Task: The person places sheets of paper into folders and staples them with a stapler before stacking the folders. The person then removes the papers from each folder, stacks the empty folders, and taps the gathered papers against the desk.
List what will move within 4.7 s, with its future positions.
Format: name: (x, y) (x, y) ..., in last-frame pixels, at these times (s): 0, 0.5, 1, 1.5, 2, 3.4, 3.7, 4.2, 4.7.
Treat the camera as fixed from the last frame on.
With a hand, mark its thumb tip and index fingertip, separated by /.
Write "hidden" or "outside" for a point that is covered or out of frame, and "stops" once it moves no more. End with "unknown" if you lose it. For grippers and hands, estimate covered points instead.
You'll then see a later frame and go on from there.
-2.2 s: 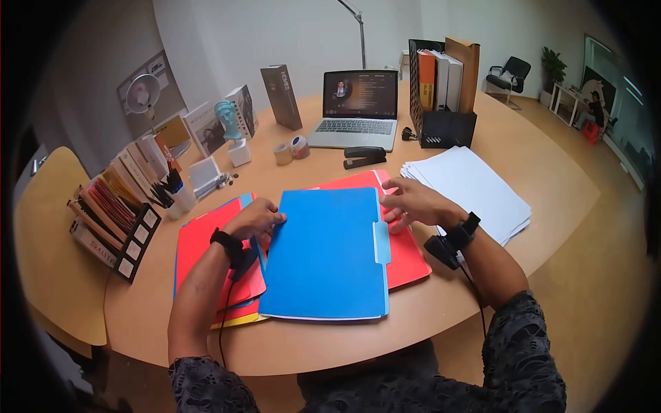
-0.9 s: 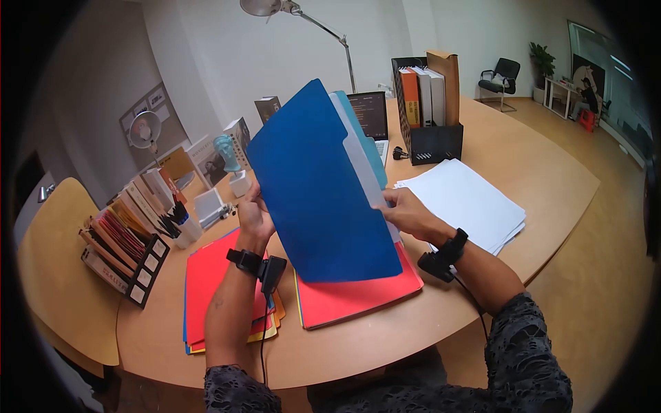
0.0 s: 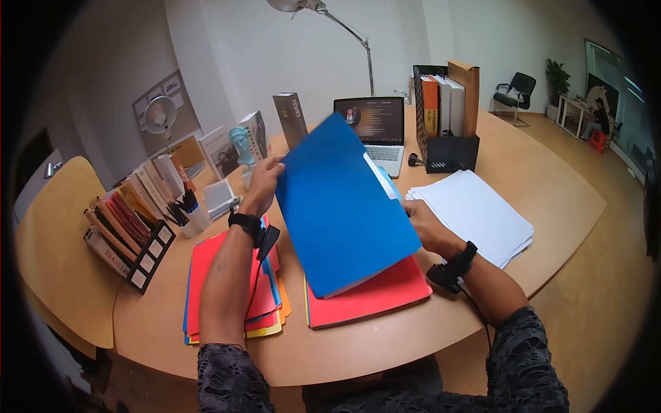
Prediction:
blue folder: (344, 212) hidden hidden hidden (321, 248) (220, 265) stops
red folder: (377, 294) (377, 294) (377, 294) (377, 294) (377, 294) (364, 259) (359, 257) (333, 252) (271, 264)
white paper sheets: (379, 178) (351, 229) (464, 196) (475, 214) stops
white paper sheets: hidden hidden hidden hidden hidden hidden hidden (386, 259) (342, 242)
right hand: (384, 222)/(382, 221) (399, 225)/(394, 226) (506, 192)/(502, 191) (432, 197)/(432, 201) (382, 207)/(382, 204) (402, 206)/(398, 212) (399, 210)/(395, 219) (402, 203)/(388, 205) (398, 212)/(397, 211)

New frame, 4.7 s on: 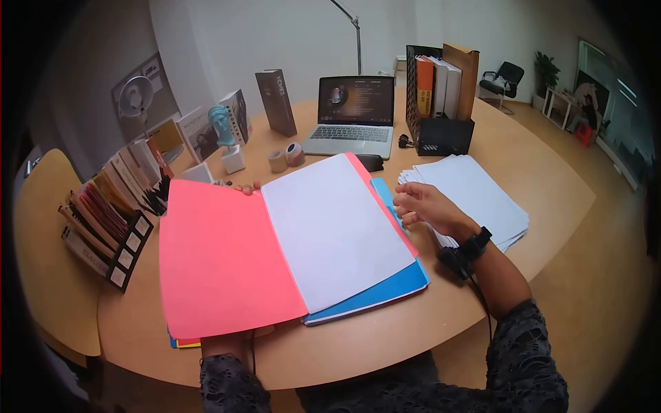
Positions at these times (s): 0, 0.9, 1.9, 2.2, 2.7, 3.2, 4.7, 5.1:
red folder: (258, 258) (256, 259) (275, 254) (321, 221) (206, 229) (176, 324) stops
blue folder: (387, 289) (387, 289) (387, 289) (387, 289) (387, 289) (387, 289) hidden (255, 251)
white paper sheets: (336, 229) (381, 171) (474, 198) stops
left hand: (269, 198)/(273, 197) (278, 203)/(284, 202) (281, 193)/(289, 192) (272, 194)/(281, 193) (168, 233)/(172, 225) (234, 260)/(227, 240) unknown
right hand: (397, 197)/(394, 195) (446, 181)/(443, 182) (403, 193)/(400, 206) (386, 195)/(378, 193) (405, 182)/(401, 192) (399, 192)/(396, 196) (403, 187)/(407, 176) (380, 221)/(385, 208)

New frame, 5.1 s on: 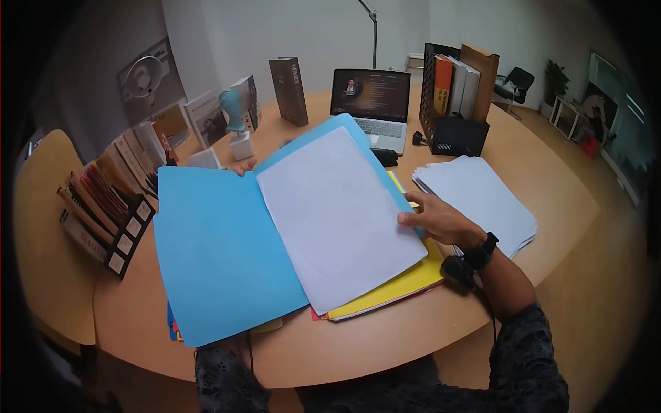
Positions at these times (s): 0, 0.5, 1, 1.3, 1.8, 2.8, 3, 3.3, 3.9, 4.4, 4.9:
blue folder: (271, 243) (256, 240) (276, 248) (278, 248) (278, 234) (223, 268) (242, 277) stops
yellow folder: (403, 284) (403, 284) (403, 284) (403, 284) (403, 284) (403, 284) (403, 284) (368, 244) (368, 236) (274, 233) (264, 241)
white paper sheets: (339, 217) (388, 205) (484, 187) (482, 202) stops
left hand: (265, 195)/(269, 196) (297, 200)/(303, 200) (306, 188)/(312, 188) (291, 185)/(297, 186) (279, 185)/(286, 187) (168, 260)/(171, 262) (216, 256)/(208, 233) (330, 303)/(329, 255) (312, 185)/(316, 185) (271, 163)/(277, 159) (260, 187)/(267, 180)
right hand: (398, 218)/(402, 205) (452, 197)/(450, 199) (530, 196)/(523, 193) (517, 166)/(519, 159) (387, 202)/(384, 202) (417, 189)/(413, 189) (415, 189)/(411, 189) (414, 190)/(409, 191) (408, 205)/(403, 202) (416, 181)/(410, 187) (394, 216)/(401, 200)

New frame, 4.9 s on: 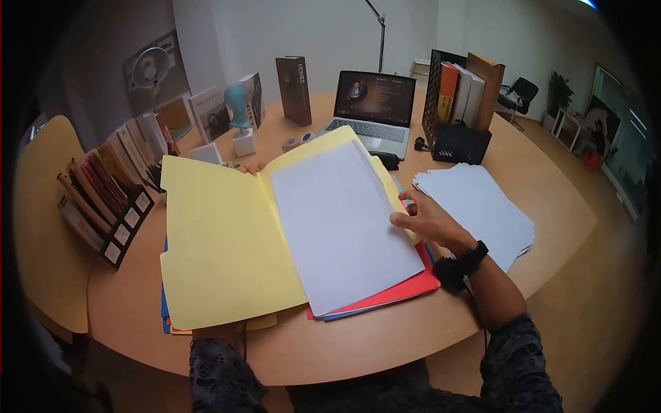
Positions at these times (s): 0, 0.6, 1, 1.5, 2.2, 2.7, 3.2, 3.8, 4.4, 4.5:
yellow folder: (263, 237) (256, 233) (268, 244) (287, 247) (354, 195) (204, 245) (219, 254) stops
red folder: (398, 291) (398, 291) (398, 291) (398, 291) (398, 291) (398, 291) (398, 291) (363, 239) (295, 215) (281, 227)
white paper sheets: (343, 225) (404, 181) (478, 195) (486, 208) stops
white paper sheets: hidden hidden hidden hidden hidden hidden hidden hidden (347, 219) (339, 204)
left hand: (261, 184)/(269, 177) (286, 191)/(294, 183) (306, 185)/(315, 177) (314, 187)/(321, 181) (289, 161)/(297, 158) (161, 237)/(167, 234) (311, 277)/(311, 229) (307, 182)/(312, 179) (277, 163)/(281, 162) (268, 168)/(269, 166)
right hand: (393, 219)/(400, 204) (470, 171)/(468, 174) (523, 193)/(522, 193) (403, 196)/(402, 202) (425, 176)/(411, 185) (430, 177)/(423, 190) (423, 185)/(417, 197) (398, 216)/(390, 211) (422, 179)/(410, 191) (414, 190)/(410, 191)

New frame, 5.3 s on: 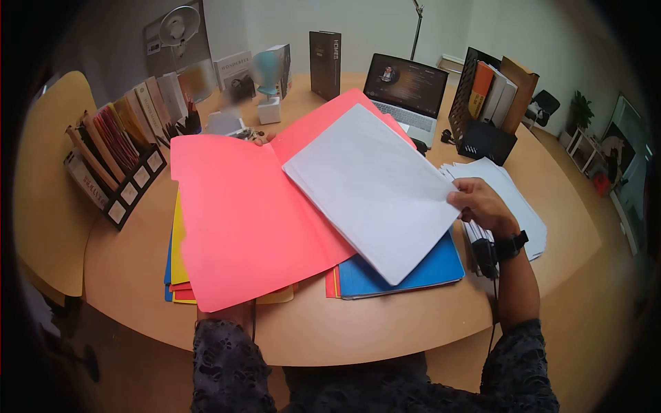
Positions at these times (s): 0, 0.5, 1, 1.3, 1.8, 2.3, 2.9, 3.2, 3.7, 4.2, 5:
red folder: (274, 212) (300, 209) (307, 217) (315, 216) (397, 174) (251, 183) (248, 206) stops
blue folder: (418, 271) (418, 271) (418, 271) (418, 271) (418, 271) (418, 271) (418, 271) (431, 233) (452, 216) (373, 188) (270, 156)
white paper sheets: (372, 188) (507, 156) (504, 209) (504, 209) (504, 209) (504, 209) (504, 209) (504, 209) (504, 209) (504, 209) hidden
left hand: (278, 178)/(280, 177) (352, 173)/(355, 173) (347, 167)/(349, 168) (330, 152)/(333, 153) (341, 147)/(345, 149) (197, 161)/(208, 160) (319, 242)/(329, 201) (344, 234)/(348, 196) (337, 152)/(344, 151) unknown
right hand: (450, 199)/(452, 204) (549, 197)/(549, 200) (534, 192)/(538, 189) (430, 179)/(423, 180) (442, 173)/(436, 167) (452, 178)/(448, 181) (448, 181)/(445, 183) (435, 191)/(427, 186) (449, 173)/(435, 169) (445, 178)/(447, 170) (519, 171)/(521, 176)

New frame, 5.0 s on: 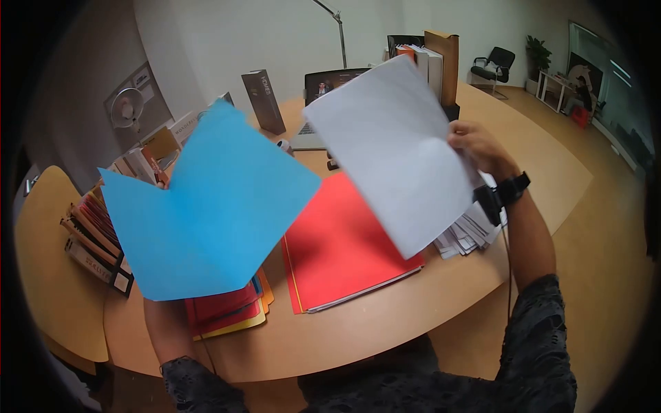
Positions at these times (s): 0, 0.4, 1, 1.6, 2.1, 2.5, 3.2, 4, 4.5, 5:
blue folder: (207, 212) (169, 243) (202, 218) (226, 293) stops
red folder: (341, 248) (341, 248) (341, 248) (341, 248) (349, 227) (346, 217) (268, 228) (213, 200) (179, 223) (198, 227)
white paper sheets: (393, 150) (463, 174) (464, 180) (464, 180) (464, 180) (464, 180) (464, 180) (464, 180) hidden hidden
white paper sheets: hidden hidden hidden hidden hidden hidden (325, 208) (359, 162) (460, 159) (453, 185)
left hand: (163, 187)/(169, 188) (148, 207)/(153, 210) (152, 184)/(158, 186) (223, 209)/(218, 197) (292, 248)/(283, 212) (285, 177)/(291, 175) (242, 176)/(246, 169) (177, 288)/(183, 284) (146, 201)/(152, 197) (150, 203)/(154, 206)
right hand: (451, 141)/(455, 146) (502, 152)/(500, 154) (402, 158)/(398, 160) (385, 176)/(385, 174) (373, 193)/(366, 191) (375, 190)/(364, 180) (383, 170)/(383, 176) (411, 159)/(407, 160) (497, 152)/(495, 152) (462, 142)/(467, 143)

